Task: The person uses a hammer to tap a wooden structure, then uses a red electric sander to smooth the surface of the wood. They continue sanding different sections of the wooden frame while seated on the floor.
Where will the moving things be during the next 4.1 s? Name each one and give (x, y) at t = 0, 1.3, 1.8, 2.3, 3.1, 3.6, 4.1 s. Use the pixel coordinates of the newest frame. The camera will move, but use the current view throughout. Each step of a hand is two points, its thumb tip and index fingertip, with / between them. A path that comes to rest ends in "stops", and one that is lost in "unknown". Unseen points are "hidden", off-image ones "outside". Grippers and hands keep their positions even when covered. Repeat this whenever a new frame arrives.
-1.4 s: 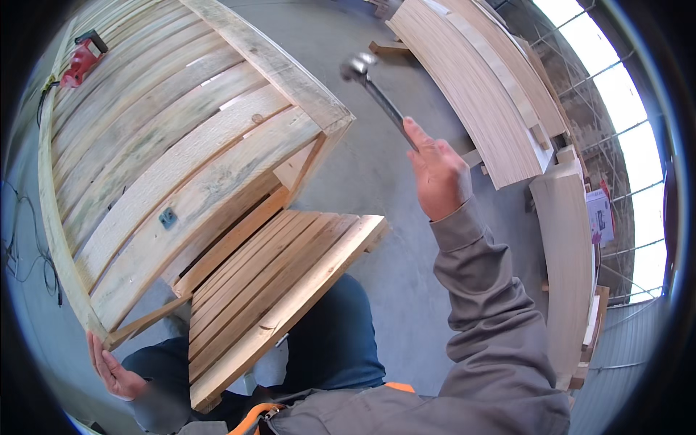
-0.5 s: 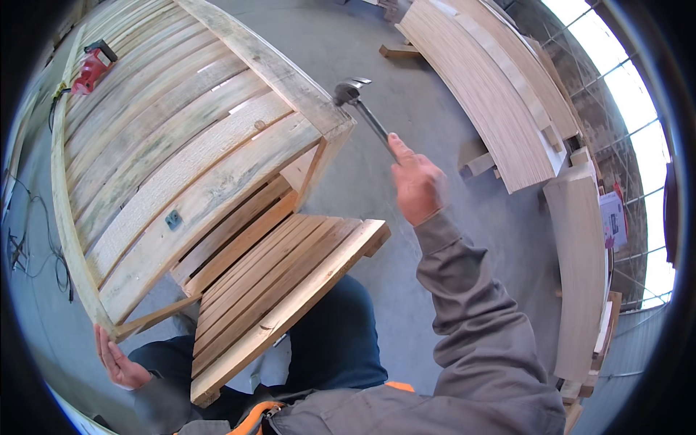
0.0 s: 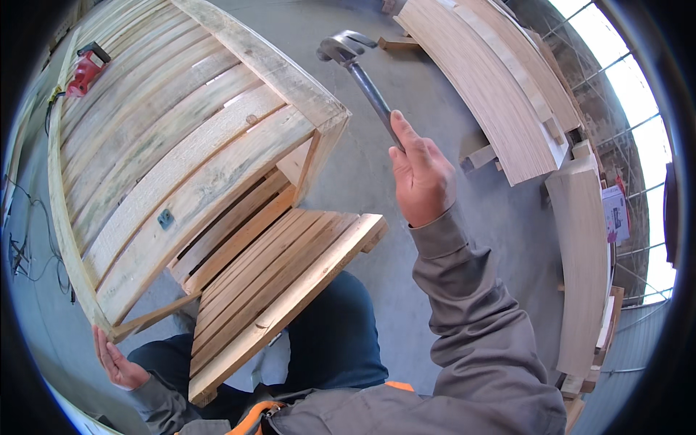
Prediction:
claw hammer with metal handle: (371, 92) (368, 112) (369, 94) (367, 122) (362, 116) (339, 99) (304, 31)
right hand: (392, 155)/(388, 120) (394, 160)/(389, 125) (390, 153)/(388, 114) (389, 169)/(386, 134) (387, 160)/(386, 128) (376, 143)/(369, 111) (332, 72)/(327, 38)

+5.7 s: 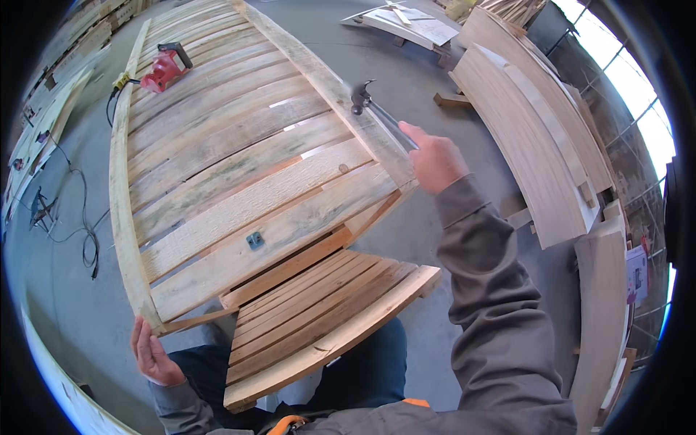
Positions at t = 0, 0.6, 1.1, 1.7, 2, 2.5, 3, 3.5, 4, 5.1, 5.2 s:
claw hammer with metal handle: (384, 117) (397, 95) (383, 116) (275, 67) (253, 46) hidden hidden hidden hidden (252, 79) (252, 79)
red corded electric sander: (166, 67) (166, 67) (166, 67) (166, 67) (166, 67) (166, 67) (166, 68) (161, 67) (154, 69) (167, 130) (179, 157)
left hand: (146, 341)/(141, 323) (151, 341)/(146, 324) (167, 342)/(155, 323) (178, 350)/(154, 325) (174, 359)/(155, 332) (167, 357)/(151, 330) (162, 359)/(148, 337) (162, 354)/(148, 333) (162, 352)/(150, 332) (165, 351)/(150, 332) (152, 343)/(125, 319)
right hand: (409, 147)/(398, 119) (418, 142)/(408, 114) (412, 151)/(409, 131) (296, 85)/(296, 85) (264, 61)/(269, 63) (171, 84)/(178, 51) (173, 84)/(171, 60) (169, 79)/(164, 62) (156, 95)/(156, 80) (177, 107)/(181, 96) (192, 124)/(189, 114)

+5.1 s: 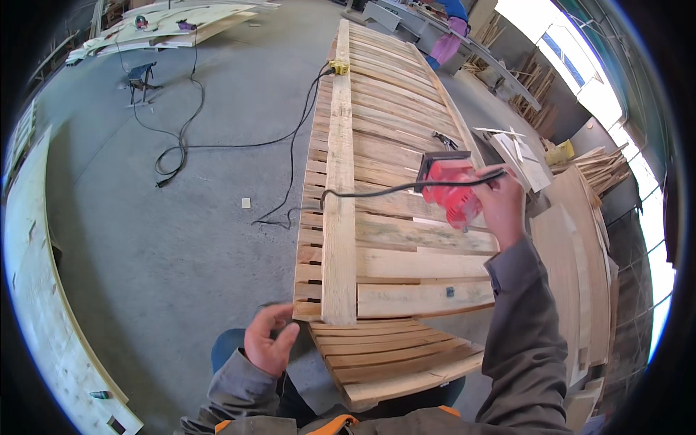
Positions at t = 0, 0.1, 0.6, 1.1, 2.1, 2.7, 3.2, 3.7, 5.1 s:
red corded electric sander: (451, 188) (485, 229) (559, 327) (559, 379) (543, 404) (559, 383) (501, 384) (498, 365) (599, 354)
left hand: (294, 329)/(286, 303) (298, 318)/(275, 279) (362, 244)/(363, 233) (218, 119)/(229, 135) (423, 282)/(424, 249) (469, 393)/(472, 358) (478, 399)/(487, 365) (480, 403)/(496, 326) (290, 416)/(304, 391)
right hand: (473, 185)/(477, 180) (506, 223)/(511, 219) (587, 334)/(591, 331) (571, 382)/(574, 383) (555, 410)/(558, 410) (548, 404)/(560, 403) (469, 427)/(477, 424) (504, 398)/(496, 360) (605, 378)/(603, 363)

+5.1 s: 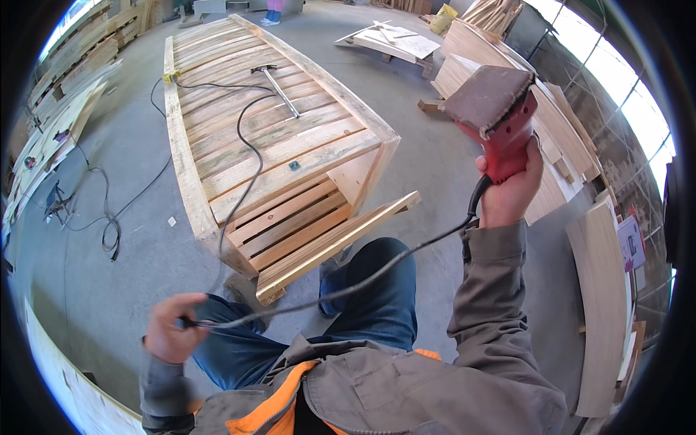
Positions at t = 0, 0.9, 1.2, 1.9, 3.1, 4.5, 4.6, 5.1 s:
red corded electric sander: (499, 120) (403, 185) (399, 203) (372, 201) (374, 198) (354, 207) (353, 207) (346, 218)
left hand: (210, 331)/(201, 300) (370, 228)/(354, 199) (380, 230)/(378, 217) (371, 229)/(367, 207) (347, 248)/(347, 231) (345, 282)/(346, 266) (345, 288)/(343, 265) (365, 273)/(365, 243)
right hand: (537, 139)/(519, 127) (439, 190)/(420, 178) (435, 206)/(413, 195) (412, 202)/(386, 197) (407, 203)/(384, 196) (352, 229)/(398, 191) (352, 230)/(394, 193) (337, 245)/(383, 208)

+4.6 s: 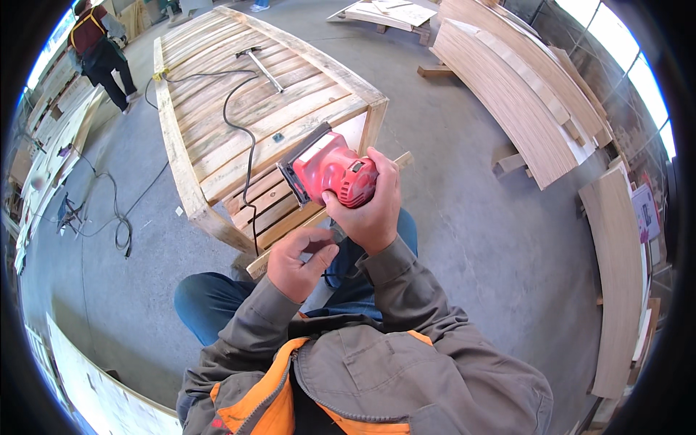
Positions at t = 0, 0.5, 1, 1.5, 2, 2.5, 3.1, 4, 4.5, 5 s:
red corded electric sander: (329, 169) (318, 180) (318, 182) (309, 186) (311, 186) (313, 185) (313, 180) (397, 95) (383, 97) (366, 80)
left hand: (331, 255)/(328, 231) (343, 235)/(336, 203) (346, 236)/(339, 203) (328, 226)/(333, 194) (331, 225)/(329, 199) (334, 219)/(335, 198) (335, 215)/(335, 191) (208, 270)/(205, 261) (224, 268)/(222, 258) (225, 267)/(223, 256)
right hand: (332, 193)/(370, 149) (317, 210)/(357, 166) (319, 213)/(356, 170) (315, 215)/(345, 175) (314, 213)/(346, 172) (318, 210)/(350, 172) (319, 204)/(351, 164) (395, 78)/(409, 63) (380, 81)/(396, 69) (359, 65)/(375, 52)

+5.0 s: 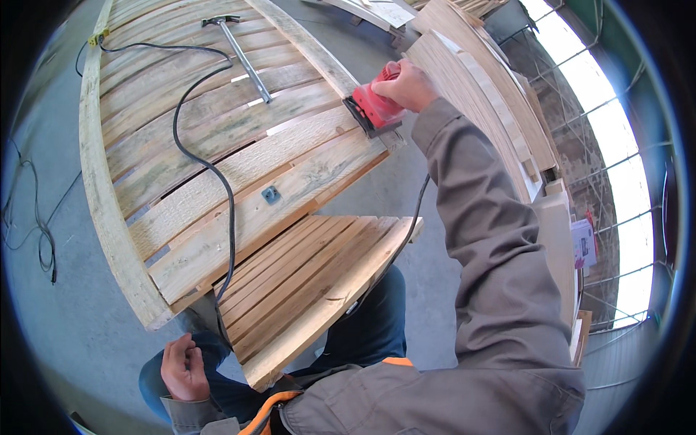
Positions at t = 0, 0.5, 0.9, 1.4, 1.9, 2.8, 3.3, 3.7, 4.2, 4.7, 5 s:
red corded electric sander: (375, 103) (385, 115) (366, 94) (334, 63) (387, 111) (346, 72) (403, 128) (368, 80) (375, 95) (390, 115) (354, 70)
left hand: (194, 353)/(188, 339) (196, 353)/(189, 339) (201, 353)/(193, 338) (204, 350)/(195, 334) (201, 352)/(191, 337) (205, 348)/(194, 332) (202, 352)/(191, 337) (208, 343)/(198, 331) (207, 343)/(196, 329) (204, 348)/(195, 333) (207, 345)/(198, 328)
right hand: (375, 84)/(395, 70) (386, 100)/(404, 84) (364, 75)/(384, 61) (326, 46)/(343, 35) (390, 95)/(406, 81) (341, 56)/(362, 41) (406, 111)/(421, 97) (365, 63)/(384, 51) (377, 77)/(392, 65) (393, 99)/(407, 85) (350, 54)/(369, 42)

